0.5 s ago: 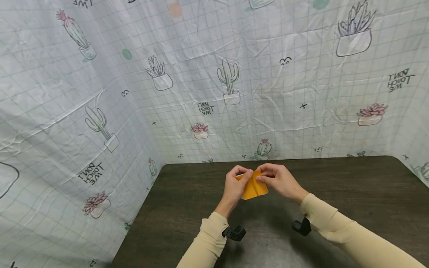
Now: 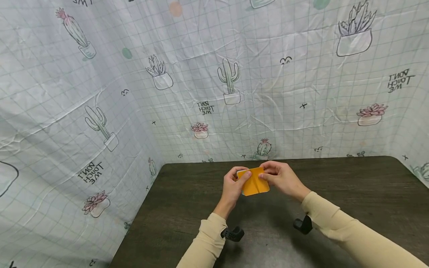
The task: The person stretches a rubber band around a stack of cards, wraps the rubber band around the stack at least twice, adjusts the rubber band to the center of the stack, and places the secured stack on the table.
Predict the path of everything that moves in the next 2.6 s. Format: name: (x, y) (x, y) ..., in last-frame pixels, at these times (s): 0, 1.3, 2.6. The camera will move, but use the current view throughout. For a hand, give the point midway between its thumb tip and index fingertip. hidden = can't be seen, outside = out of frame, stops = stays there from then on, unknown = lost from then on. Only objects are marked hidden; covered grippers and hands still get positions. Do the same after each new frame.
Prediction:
orange card stack with rubber band: (255, 182) (267, 196) (269, 200)
left hand: (256, 170) (266, 187) (268, 192)
right hand: (266, 173) (281, 188) (282, 193)

